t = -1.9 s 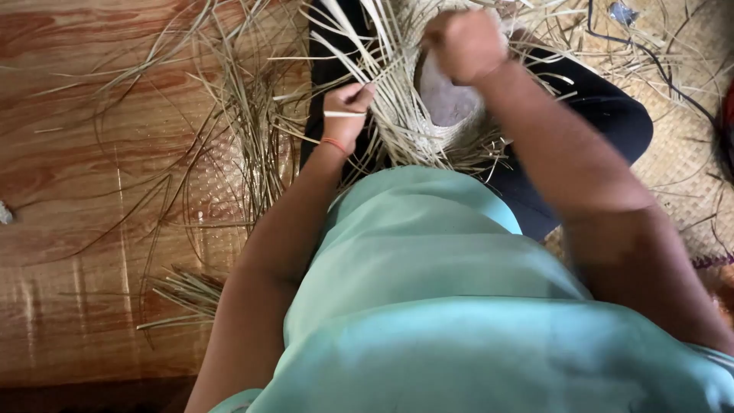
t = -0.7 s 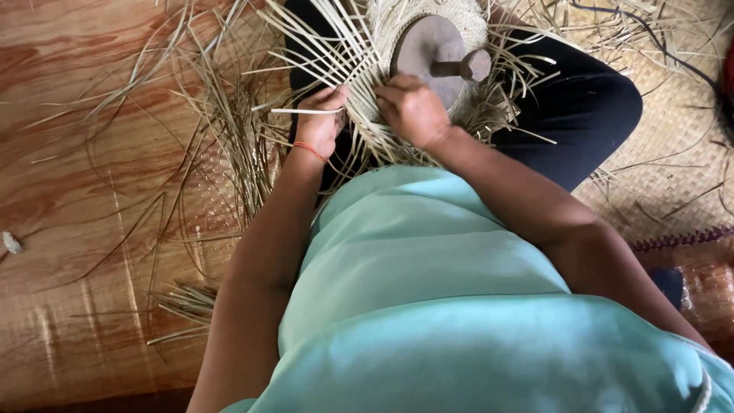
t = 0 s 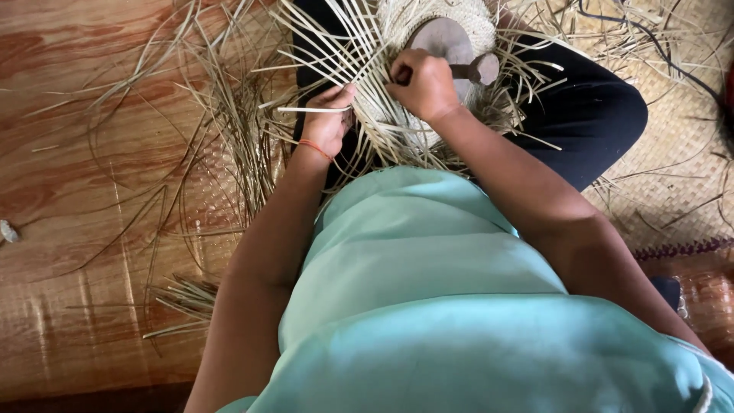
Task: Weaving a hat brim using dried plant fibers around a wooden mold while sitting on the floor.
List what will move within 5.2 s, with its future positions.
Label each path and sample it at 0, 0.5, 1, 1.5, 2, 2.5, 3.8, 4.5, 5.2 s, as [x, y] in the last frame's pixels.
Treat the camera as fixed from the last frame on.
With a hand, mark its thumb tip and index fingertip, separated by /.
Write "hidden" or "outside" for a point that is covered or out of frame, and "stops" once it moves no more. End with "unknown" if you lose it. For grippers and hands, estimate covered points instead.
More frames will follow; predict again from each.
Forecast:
left hand: [350, 91]/[352, 84] [349, 91]/[351, 85] [350, 89]/[353, 85] [350, 93]/[354, 87] [351, 96]/[357, 92] [348, 95]/[354, 95] [345, 91]/[352, 101] [344, 93]/[348, 89] [343, 89]/[347, 83]
right hand: [396, 88]/[396, 76] [396, 91]/[391, 74] [392, 88]/[388, 75] [387, 87]/[389, 63] [393, 102]/[384, 70] [389, 94]/[355, 81] [364, 99]/[350, 97] [358, 80]/[363, 73] [354, 93]/[352, 90]

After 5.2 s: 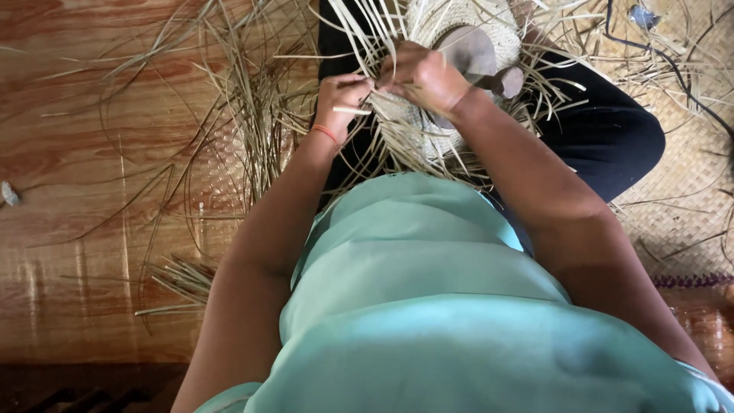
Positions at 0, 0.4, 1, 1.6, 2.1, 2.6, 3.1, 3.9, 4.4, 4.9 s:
left hand: [369, 85]/[373, 80] [370, 79]/[374, 86] [379, 90]/[376, 89] [375, 73]/[377, 82] [380, 85]/[374, 90] [380, 78]/[380, 78] [384, 75]/[377, 73] [385, 67]/[384, 73] [389, 77]/[384, 77] [391, 61]/[393, 62]
right hand: [380, 91]/[379, 87] [396, 94]/[382, 91] [390, 62]/[381, 56] [392, 90]/[378, 85] [395, 78]/[391, 74] [391, 74]/[391, 71] [385, 48]/[384, 38] [405, 80]/[393, 78] [390, 41]/[397, 48] [407, 78]/[398, 72]

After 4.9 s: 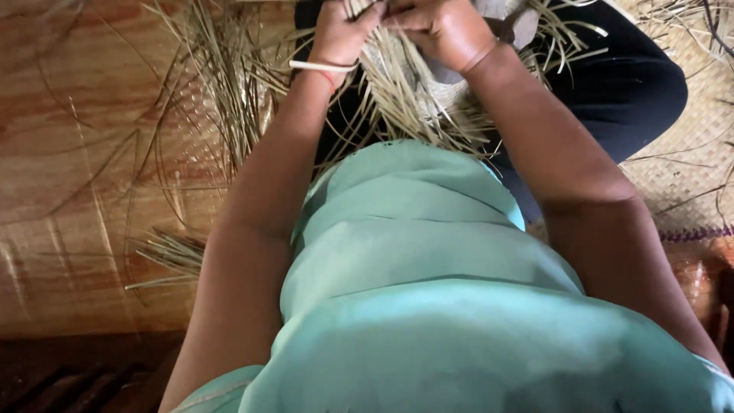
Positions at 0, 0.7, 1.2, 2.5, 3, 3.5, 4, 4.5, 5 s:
partly woven straw hat: [450, 34] [462, 38] [457, 29] [440, 26] [442, 33] [447, 27] [447, 40] [454, 42] [454, 55]
round wooden mold with handle: [493, 17] [493, 17] [493, 17] [493, 17] [493, 17] [455, 30] [457, 41] [459, 36] [457, 59]
left hand: [379, 9]/[380, 10] [384, 37]/[382, 32] [382, 19]/[381, 37] outside/[355, 35] [359, 1]/[365, 14] [385, 38]/[349, 68] [386, 55]/[362, 90] [381, 55]/[354, 91] [390, 72]/[369, 92]
right hand: [397, 30]/[387, 22] outside [411, 18]/[417, 9] [368, 159]/[338, 126] [375, 157]/[350, 132] [475, 52]/[480, 21] [487, 51]/[484, 34] [480, 42]/[477, 28] [482, 76]/[482, 59]

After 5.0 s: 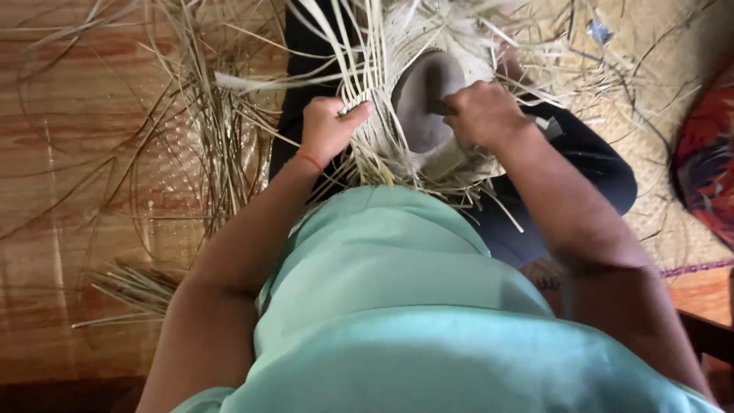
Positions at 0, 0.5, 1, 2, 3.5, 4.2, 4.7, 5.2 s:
partly woven straw hat: [427, 99] [427, 96] [426, 105] [433, 88] [404, 46] [409, 64] stops
round wooden mold with handle: [430, 102] [430, 100] [428, 117] [429, 103] [431, 81] [435, 96] stops
thin dried fiber strand: hidden hidden hidden hidden hidden hidden [197, 72] [214, 88]
left hand: [370, 109]/[351, 125] [367, 111]/[355, 129] [373, 121]/[354, 140] [374, 113]/[346, 135] [379, 97]/[366, 110] [207, 116]/[212, 118] [203, 96]/[199, 85] [216, 107]/[214, 98]
right hand: [451, 118]/[450, 104] [450, 116]/[449, 102] [449, 129]/[447, 117] [449, 120]/[450, 112] [471, 99]/[471, 81] [548, 120]/[548, 114] [531, 118]/[533, 108] [517, 125]/[518, 114]

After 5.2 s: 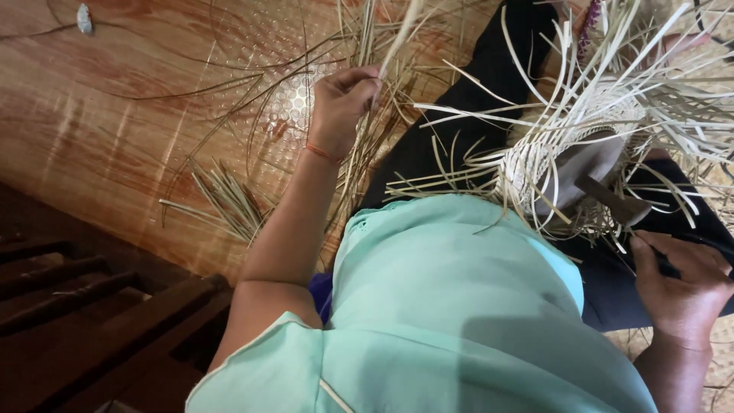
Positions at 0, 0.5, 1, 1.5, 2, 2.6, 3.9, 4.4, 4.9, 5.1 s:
thin dried fiber strand: [385, 67] [422, 56] [655, 98] [545, 104] hidden hidden hidden hidden hidden hidden
small bunch of dried fiber strands: hidden hidden hidden hidden hidden hidden [441, 107] [474, 123] [467, 122] [429, 101]
left hand: [376, 83]/[380, 74] [422, 71]/[426, 56] [630, 124]/[645, 116] [514, 123]/[525, 112] [313, 56]/[309, 48] [345, 89]/[350, 91] [425, 137]/[425, 120] [441, 160]/[446, 148] [435, 159]/[440, 147] [415, 129]/[419, 121]
right hand: [642, 242]/[650, 233] [637, 227]/[647, 211] [654, 104]/[658, 101] [629, 123]/[644, 94] [583, 195]/[586, 179] [574, 210]/[577, 196] [526, 197]/[525, 175] [490, 104]/[487, 82] [493, 106]/[496, 90] [498, 130]/[506, 93]

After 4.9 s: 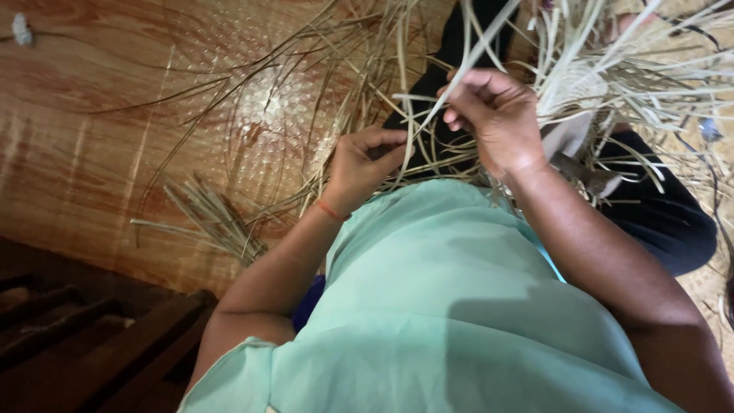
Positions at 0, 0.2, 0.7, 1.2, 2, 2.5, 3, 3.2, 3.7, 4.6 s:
small bunch of dried fiber strands: [434, 112] [396, 95] hidden hidden hidden hidden hidden hidden hidden hidden
long pale fiber strip: hidden hidden hidden [357, 66] [520, 117] [456, 86] [513, 120] [539, 86] [567, 153] hidden
left hand: [407, 152]/[410, 140] [386, 124]/[388, 116] [317, 95]/[314, 95] [350, 81]/[353, 71] [500, 130]/[515, 118] [313, 26]/[304, 39] [524, 86]/[551, 67] [515, 99]/[539, 121] outside [466, 127]/[479, 127]
right hand: [456, 94]/[458, 78] [464, 118]/[468, 81] [504, 163]/[501, 149] [492, 160]/[488, 145] [518, 126]/[514, 120] [612, 142]/[615, 133] [589, 174]/[590, 163] [606, 168]/[606, 160] [590, 204]/[585, 199] [629, 207]/[676, 212]

